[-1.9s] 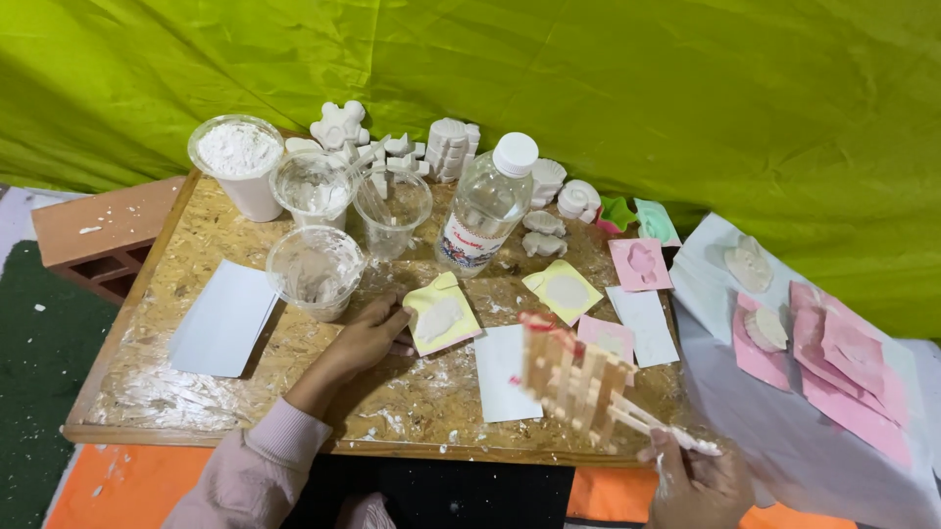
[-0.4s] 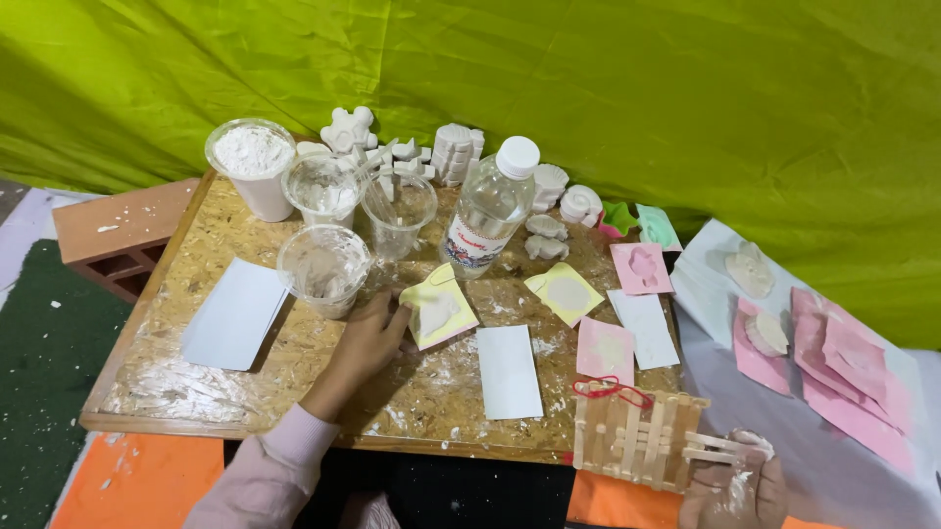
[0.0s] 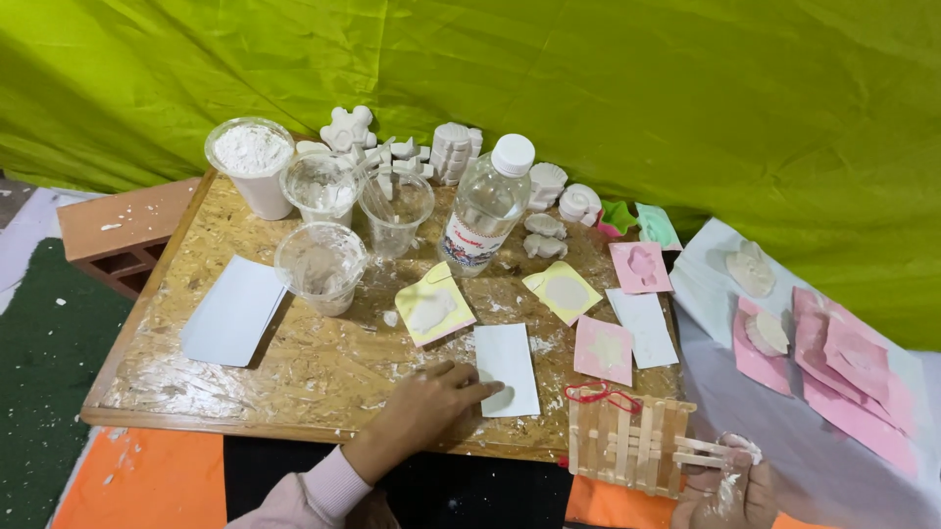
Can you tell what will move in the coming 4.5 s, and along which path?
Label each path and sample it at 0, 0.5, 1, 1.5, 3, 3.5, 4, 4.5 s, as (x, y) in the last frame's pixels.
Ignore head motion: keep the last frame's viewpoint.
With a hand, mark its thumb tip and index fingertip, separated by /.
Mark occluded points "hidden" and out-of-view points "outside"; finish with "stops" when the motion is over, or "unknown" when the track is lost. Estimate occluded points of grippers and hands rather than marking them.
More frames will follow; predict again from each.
woven wooden stick fan: (628, 442) (644, 422) (488, 415) (479, 423) stops
pink starfish mold: (603, 350) (603, 350) (603, 350) (603, 350) (550, 383) (537, 397) stops
white paper card: (506, 370) (512, 386) (438, 324) (509, 358) (593, 375) (559, 381) stops
left hand: (466, 411)/(497, 385) (480, 399)/(493, 391) (401, 327)/(415, 321) (484, 336)/(490, 335) (526, 375)/(542, 362) (524, 330)/(526, 344) (534, 364)/(521, 349) (543, 369)/(517, 362)
right hand: (750, 450)/(734, 445) (757, 460)/(744, 448) (557, 385)/(558, 369) (573, 386)/(569, 383) (616, 365)/(610, 341) (582, 373)/(578, 348) (574, 372)/(577, 376) (577, 384)/(578, 374)

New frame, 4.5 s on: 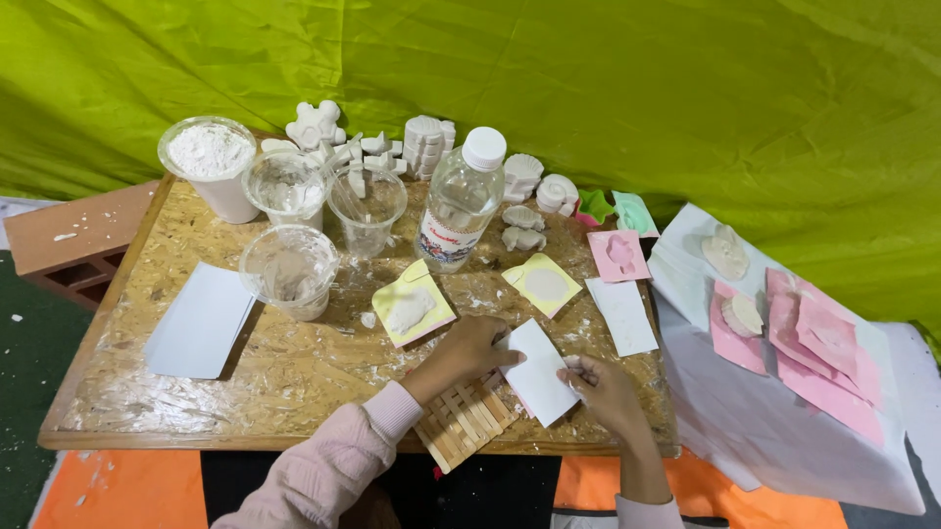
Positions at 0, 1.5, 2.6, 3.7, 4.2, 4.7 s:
pink starfish mold: (520, 395) (607, 381) stops
white paper card: (538, 372) (636, 383) (573, 384) stops
white paper card: (197, 322) (197, 322) (199, 324) (199, 331) (199, 334) (126, 361)
left hand: (523, 362)/(497, 356) (555, 367)/(593, 380) (204, 355)/(163, 339) (193, 363)/(140, 346) (178, 373)/(131, 369) (77, 398)/(68, 416)
right hand: (558, 374)/(559, 365) (625, 423)/(622, 411) (628, 326)/(651, 318) (593, 299)/(604, 284) (585, 300)/(593, 279) (596, 293)/(587, 282)

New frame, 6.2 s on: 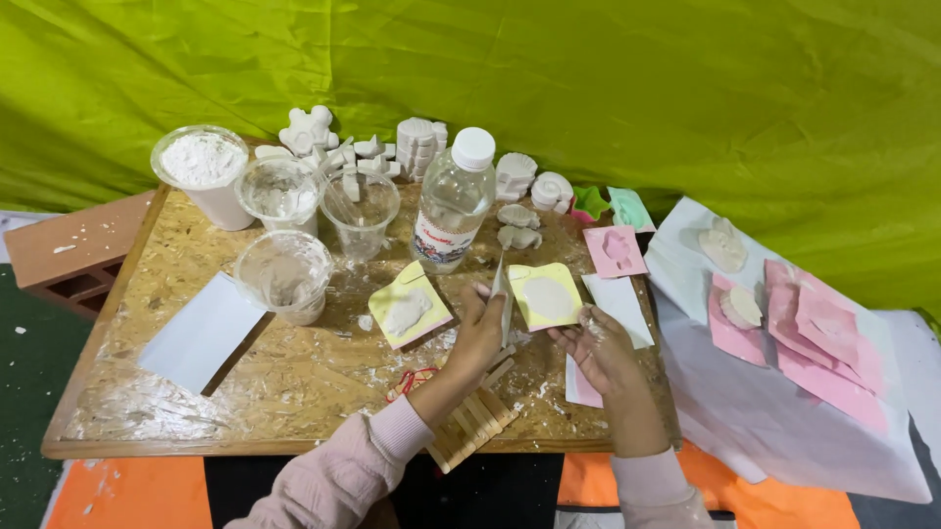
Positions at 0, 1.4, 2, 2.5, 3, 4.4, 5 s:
yellow shell mold: (545, 297) (531, 310) (527, 306) (527, 306) (527, 306) (543, 300) (510, 308)
white paper card: (501, 297) (500, 266) (506, 274) (572, 325) (524, 297) (519, 309) (529, 298)
left hand: (503, 294)/(497, 294) (502, 280)/(500, 245) (491, 283)/(495, 267) (548, 340)/(531, 330) (490, 305)/(494, 289) (521, 341)/(518, 314) (489, 305)/(493, 306)
right hand: (584, 313)/(579, 309) (538, 347)/(534, 336) (580, 366)/(571, 351) (607, 329)/(567, 304) (508, 319)/(541, 294) (543, 310)/(547, 310) (494, 335)/(494, 336)

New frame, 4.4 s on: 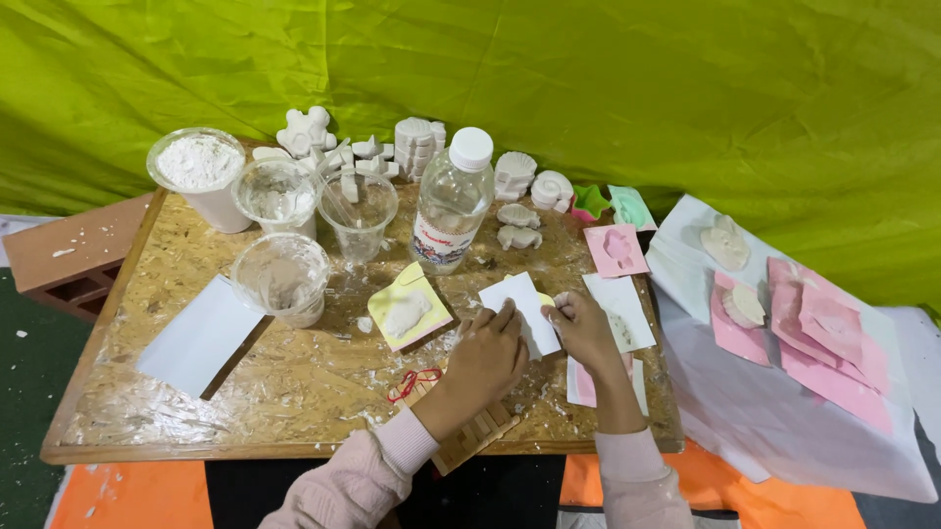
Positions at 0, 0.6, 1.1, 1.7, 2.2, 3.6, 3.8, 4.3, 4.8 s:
yellow shell mold: (544, 303) (509, 312) (527, 333) (565, 292) (580, 299) (566, 294) stops
white paper card: (520, 310) (529, 300) (548, 333) (572, 306) (589, 306) (576, 306) stops
white paper card: (620, 310) (620, 310) (620, 310) (620, 310) (620, 310) (642, 306) (642, 307) (666, 299) (635, 279)
left hand: (522, 344)/(519, 316) (489, 307)/(494, 308) (505, 317)/(509, 324) (566, 295)/(556, 285) (570, 295)/(564, 274) (373, 340)/(362, 313) (375, 334)/(361, 307) (385, 319)/(373, 313) (389, 308)/(385, 298)
right hand: (544, 311)/(548, 311) (495, 338)/(494, 339) (556, 312)/(555, 295) (576, 289)/(584, 282) (582, 287)/(602, 265) (646, 325)/(677, 309) (661, 321)/(680, 313) (695, 309)/(713, 311) (662, 288)/(682, 271)

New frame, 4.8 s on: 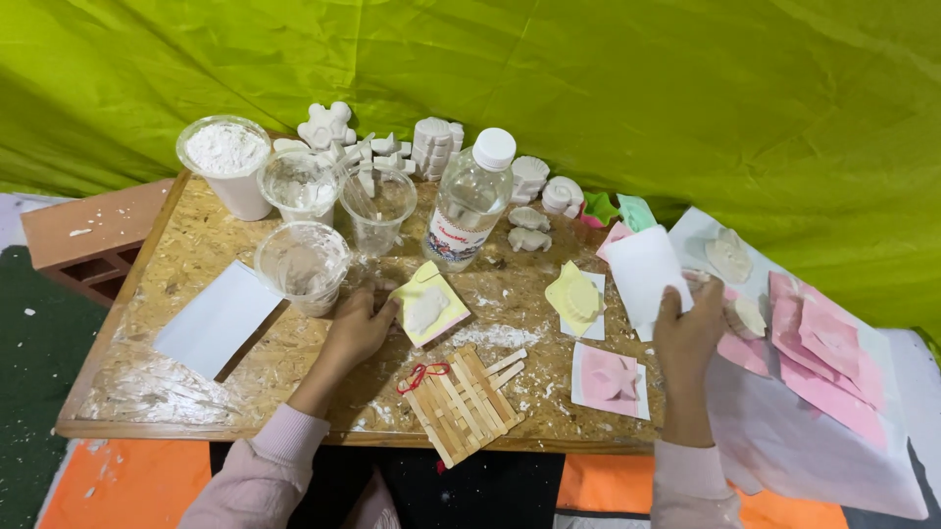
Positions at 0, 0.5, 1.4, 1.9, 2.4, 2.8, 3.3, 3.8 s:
woven wooden stick fan: (462, 407) (462, 407) (492, 383) (522, 320) (546, 301) (453, 446) (496, 382) (568, 347)
white paper card: (647, 279) (494, 299) (453, 298) stops
right hand: (669, 292)/(689, 276) (514, 350)/(526, 329) (580, 385)/(587, 386) (592, 365)/(602, 356) (598, 363)/(606, 363) (575, 399)/(585, 400) (573, 435)/(587, 444) (588, 422)/(601, 438)

